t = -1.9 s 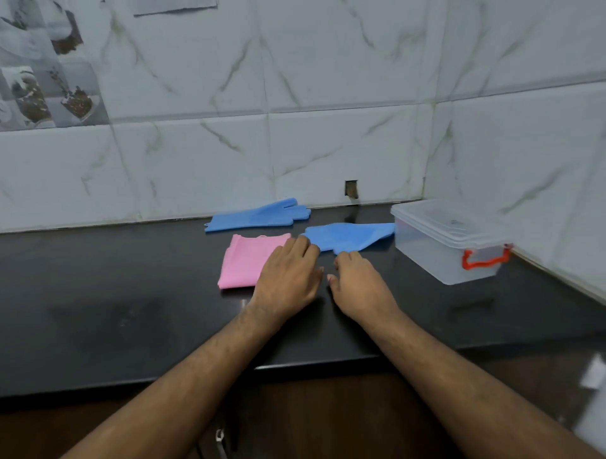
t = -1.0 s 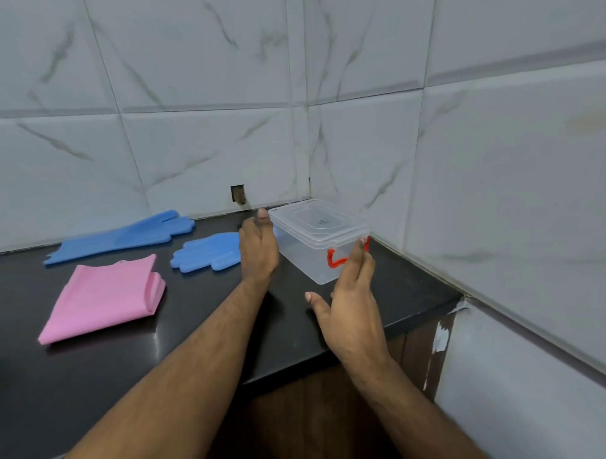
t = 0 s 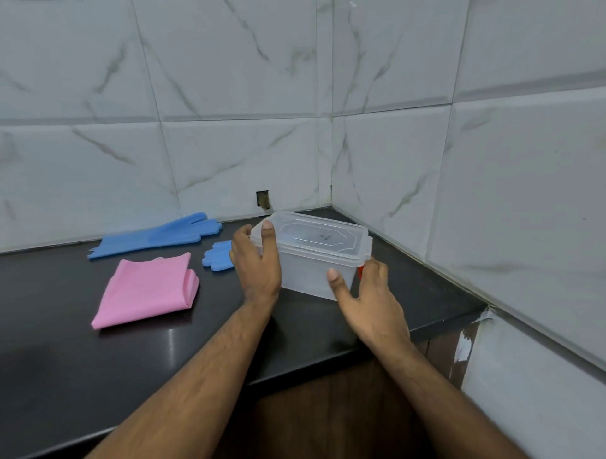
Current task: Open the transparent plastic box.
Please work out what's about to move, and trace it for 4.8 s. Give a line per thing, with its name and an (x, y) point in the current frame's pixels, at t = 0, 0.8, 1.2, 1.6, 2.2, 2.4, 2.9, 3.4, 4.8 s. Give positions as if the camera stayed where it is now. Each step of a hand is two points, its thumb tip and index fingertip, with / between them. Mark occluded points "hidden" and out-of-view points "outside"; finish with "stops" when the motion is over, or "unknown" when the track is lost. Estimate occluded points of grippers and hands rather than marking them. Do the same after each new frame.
transparent plastic box with red handles: (311, 267) (261, 277) (263, 279) (258, 275) stops
transparent plastic lid: (312, 235) (258, 244) (259, 241) (266, 224) (374, 240) (379, 240) (359, 248) (346, 252) (343, 268)
left hand: (265, 224)/(257, 229) (203, 242)/(209, 248) (201, 249)/(204, 252) (217, 251)/(193, 233) (335, 264)/(317, 219) (348, 265)/(336, 220) (372, 276)/(382, 252) (363, 276)/(362, 271) (165, 371)/(152, 334)
right hand: (331, 268)/(353, 260) (307, 238)/(302, 241) (308, 239)/(310, 226) (328, 235)/(326, 219) (408, 252)/(395, 250) (393, 248)/(380, 251) (421, 237)/(375, 242) (373, 266)/(381, 252) (232, 361)/(229, 329)

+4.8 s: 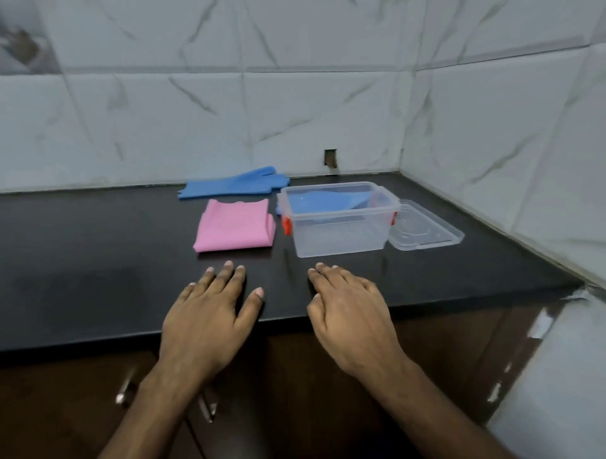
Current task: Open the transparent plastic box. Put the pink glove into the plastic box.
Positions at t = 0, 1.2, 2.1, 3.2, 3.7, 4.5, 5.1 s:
folded pink rubber glove: (235, 225) (234, 226) (238, 230) (274, 181) (340, 176) (346, 207) (347, 215)
left hand: (258, 289)/(243, 261) (232, 254)/(202, 217) (204, 237)/(207, 233) (213, 150)/(264, 177) (312, 146)/(306, 150) (318, 172)/(317, 172) (320, 184)/(316, 186)
right hand: (314, 291)/(308, 266) (238, 267)/(247, 241) (227, 253)/(243, 258) (295, 155)/(289, 157) (364, 150)/(371, 138) (361, 166)/(366, 171) (358, 167)/(363, 177)

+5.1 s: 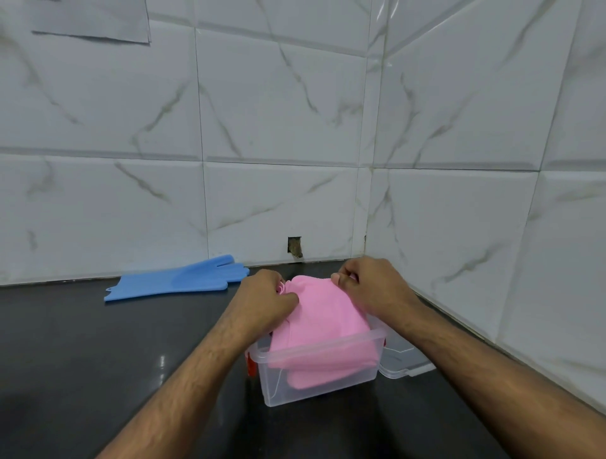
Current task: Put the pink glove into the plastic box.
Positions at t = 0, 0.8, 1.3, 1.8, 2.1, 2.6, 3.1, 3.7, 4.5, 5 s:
folded pink rubber glove: (322, 328) (323, 328) (318, 276) (330, 289) (317, 282) (312, 272) (301, 222) (324, 289) (329, 310) (330, 318)
left hand: (291, 294)/(286, 299) (296, 284)/(294, 276) (303, 256)/(269, 231) (310, 262)/(307, 260) (298, 253)/(294, 255) (288, 261)/(283, 254) (272, 233)/(281, 228) (296, 269)/(291, 272) (295, 288)/(299, 273) (295, 285)/(297, 287)
right hand: (333, 273)/(338, 283) (333, 289)/(337, 269) (337, 232)/(323, 214) (332, 239)/(339, 210) (343, 258)/(342, 265) (334, 250)/(345, 249) (334, 202)/(338, 206) (344, 266)/(352, 275) (350, 271)/(354, 270) (348, 268)/(352, 288)

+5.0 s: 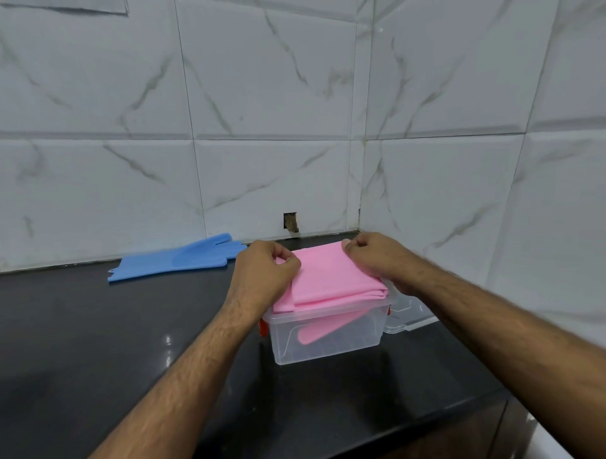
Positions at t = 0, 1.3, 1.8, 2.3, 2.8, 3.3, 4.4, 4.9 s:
folded pink rubber glove: (328, 284) (339, 294) (344, 295) (347, 297) (347, 298) (349, 305) (342, 323) (339, 325)
left hand: (292, 254)/(295, 256) (305, 266)/(309, 249) (310, 268)/(314, 243) (315, 272)/(323, 241) (313, 273)/(323, 259) (318, 278)/(327, 256) (314, 279)/(325, 270) (322, 317)/(322, 282)
right hand: (342, 237)/(348, 256) (336, 253)/(333, 256) (347, 254)/(348, 258) (344, 262)/(341, 257) (349, 263)/(351, 261) (346, 256)/(367, 266) (363, 281)/(360, 292) (360, 310)/(351, 293)

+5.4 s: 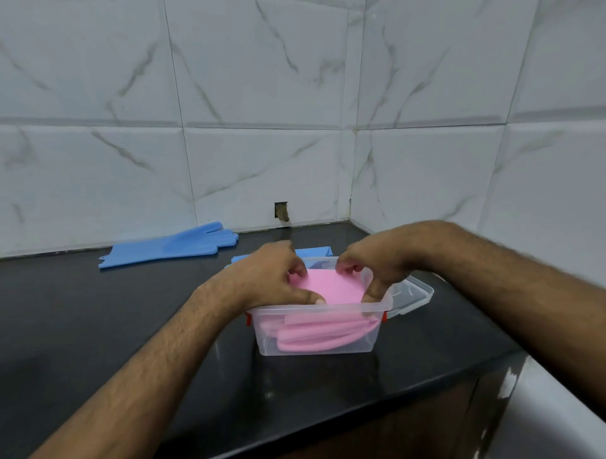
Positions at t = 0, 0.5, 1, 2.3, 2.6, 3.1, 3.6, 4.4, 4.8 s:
transparent plastic box with red handles: (316, 317) (316, 317) (316, 317) (316, 317) (316, 317) (316, 317) (316, 317) (349, 288) (350, 283)
folded pink rubber glove: (322, 309) (332, 311) (329, 318) (319, 320) (322, 320) (319, 322) (337, 291) stops
left hand: (323, 301)/(304, 281) (322, 308)/(318, 286) (311, 321)/(310, 293) (290, 305)/(292, 296) (287, 303)/(292, 299) (288, 312)/(290, 299) (292, 281)/(286, 273) (256, 302)/(249, 263) (246, 289)/(241, 264)
right hand: (360, 308)/(340, 273) (368, 303)/(350, 275) (375, 292)/(345, 270) (356, 291)/(350, 289) (373, 308)/(349, 289) (322, 269)/(351, 264) (322, 286)/(331, 264) (299, 297)/(295, 269) (299, 285)/(301, 261)

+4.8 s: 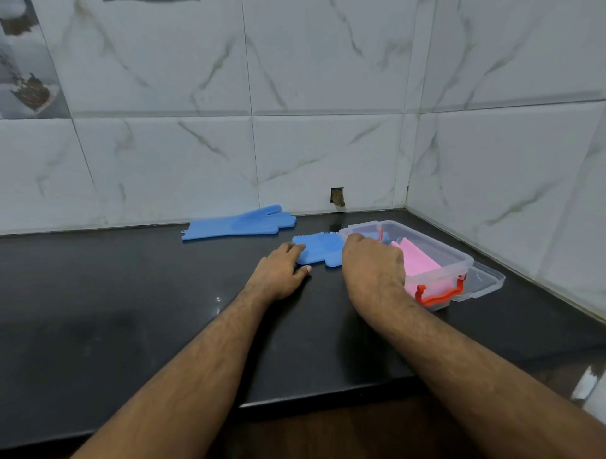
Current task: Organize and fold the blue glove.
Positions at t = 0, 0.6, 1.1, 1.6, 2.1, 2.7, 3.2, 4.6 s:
blue rubber glove: (324, 248) (313, 237) (269, 235) (262, 246) (258, 276) (264, 326) (257, 328) (263, 322)
left hand: (308, 265)/(303, 243) (275, 227)/(276, 232) (233, 203)/(240, 208) (213, 215)/(220, 218) (232, 241)/(234, 236) (258, 246)/(242, 244) (258, 241)/(244, 249) (229, 221)/(232, 215)
right hand: (360, 263)/(363, 241) (315, 261)/(313, 232) (283, 248)/(283, 247) (288, 236)/(292, 246) (253, 285)/(267, 302) (253, 270)/(249, 284) (267, 270)/(272, 275) (280, 220)/(275, 242)

